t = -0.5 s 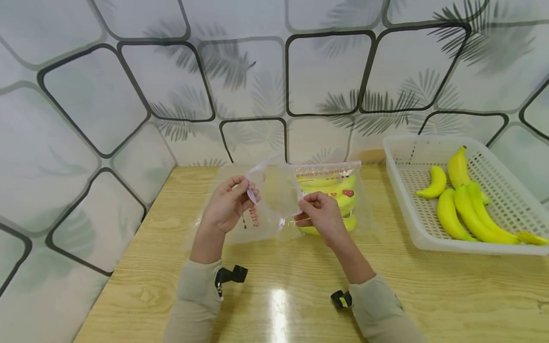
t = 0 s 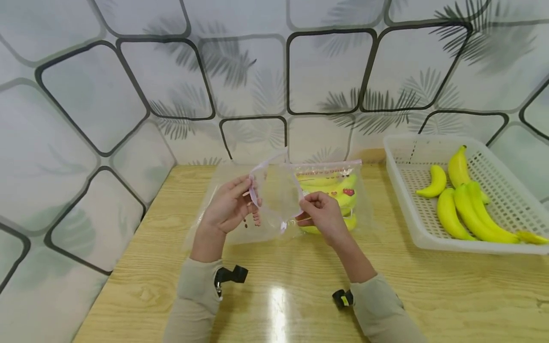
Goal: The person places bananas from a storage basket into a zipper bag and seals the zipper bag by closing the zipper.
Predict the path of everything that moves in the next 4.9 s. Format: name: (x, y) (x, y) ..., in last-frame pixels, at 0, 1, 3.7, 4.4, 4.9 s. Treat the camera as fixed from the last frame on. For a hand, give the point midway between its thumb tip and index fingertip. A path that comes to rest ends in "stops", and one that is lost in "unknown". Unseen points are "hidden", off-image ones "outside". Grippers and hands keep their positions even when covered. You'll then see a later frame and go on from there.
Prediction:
clear zipper bag with pink zip: (253, 205) (265, 210) stops
bunch of two bananas: (482, 216) (482, 216) hidden (477, 170) (462, 160)
left hand: (252, 181) (267, 184) stops
right hand: (301, 202) (342, 197) unknown

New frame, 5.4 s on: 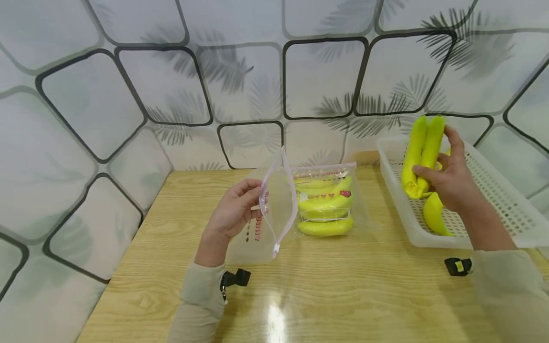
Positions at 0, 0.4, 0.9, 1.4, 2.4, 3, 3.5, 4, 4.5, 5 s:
bunch of two bananas: (423, 156) (406, 158) (358, 183) (322, 201) (313, 209) (344, 187) (342, 189) (336, 194) (329, 197) (328, 200)
left hand: (263, 187) (264, 187) (273, 191) (281, 196) (292, 199) (294, 201) (296, 199) (293, 195) (290, 193) (290, 192)
right hand: (426, 148) (406, 160) (359, 181) (324, 199) (310, 207) (334, 187) (329, 194) (326, 201) (328, 201) (330, 200)

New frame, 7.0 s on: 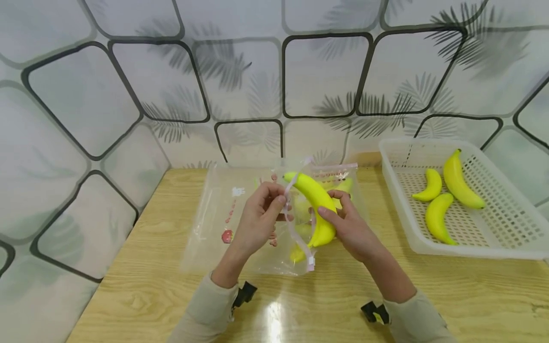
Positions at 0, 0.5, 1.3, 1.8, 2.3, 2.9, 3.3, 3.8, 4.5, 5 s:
clear zipper bag with pink zip: (250, 218) (255, 218) (262, 211) (262, 211) (263, 213) (258, 205) (247, 191) (236, 187) (259, 206) (258, 221)
bunch of two bananas: (320, 209) (318, 209) (311, 210) (308, 211) (297, 215) (243, 216) (235, 220) (220, 212) (240, 220) (236, 221)
left hand: (286, 197) (286, 198) (287, 198) (288, 197) (280, 192) (257, 166) (231, 142) (223, 146) (264, 177) (280, 192)
right hand: (321, 203) (321, 204) (318, 206) (316, 209) (311, 207) (294, 196) (277, 174) (263, 172) (299, 196) (307, 206)

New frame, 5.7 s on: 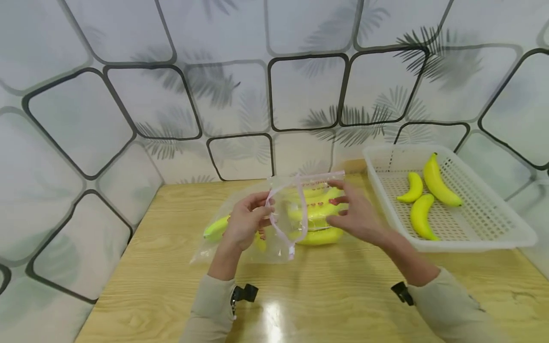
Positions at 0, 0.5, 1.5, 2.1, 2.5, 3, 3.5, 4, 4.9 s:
medium single banana: (419, 216) (419, 216) (422, 219) (430, 198) (387, 178) (313, 216) (310, 216) (309, 217) (306, 215)
right hand: (328, 199) (402, 178) (415, 213) (423, 190) (382, 186) (314, 227) (311, 229) (308, 229) (305, 222)

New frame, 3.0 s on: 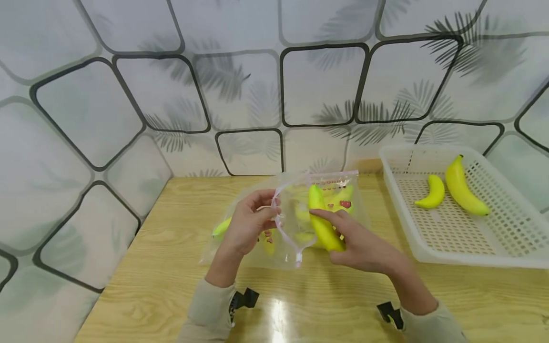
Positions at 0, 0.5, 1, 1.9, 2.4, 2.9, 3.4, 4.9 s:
medium single banana: (322, 220) (319, 220) (317, 221) (314, 219) (309, 217) (307, 218) (302, 235) (286, 246)
right hand: (322, 232) (318, 233) (316, 233) (313, 226) (311, 225) (313, 226) (310, 226) (305, 226)

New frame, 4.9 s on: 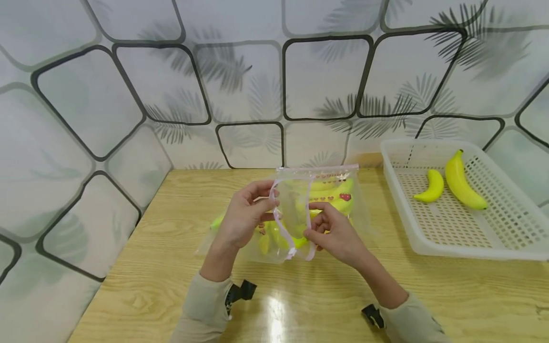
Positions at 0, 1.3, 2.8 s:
clear zipper bag with pink zip: (262, 221) (235, 185) (247, 216)
bunch of two bananas: (237, 225) (221, 215) (224, 230)
medium single banana: (287, 238) (246, 187) (251, 199)
left hand: (278, 192) (205, 139) (251, 177)
right hand: (305, 219) (262, 145) (293, 196)

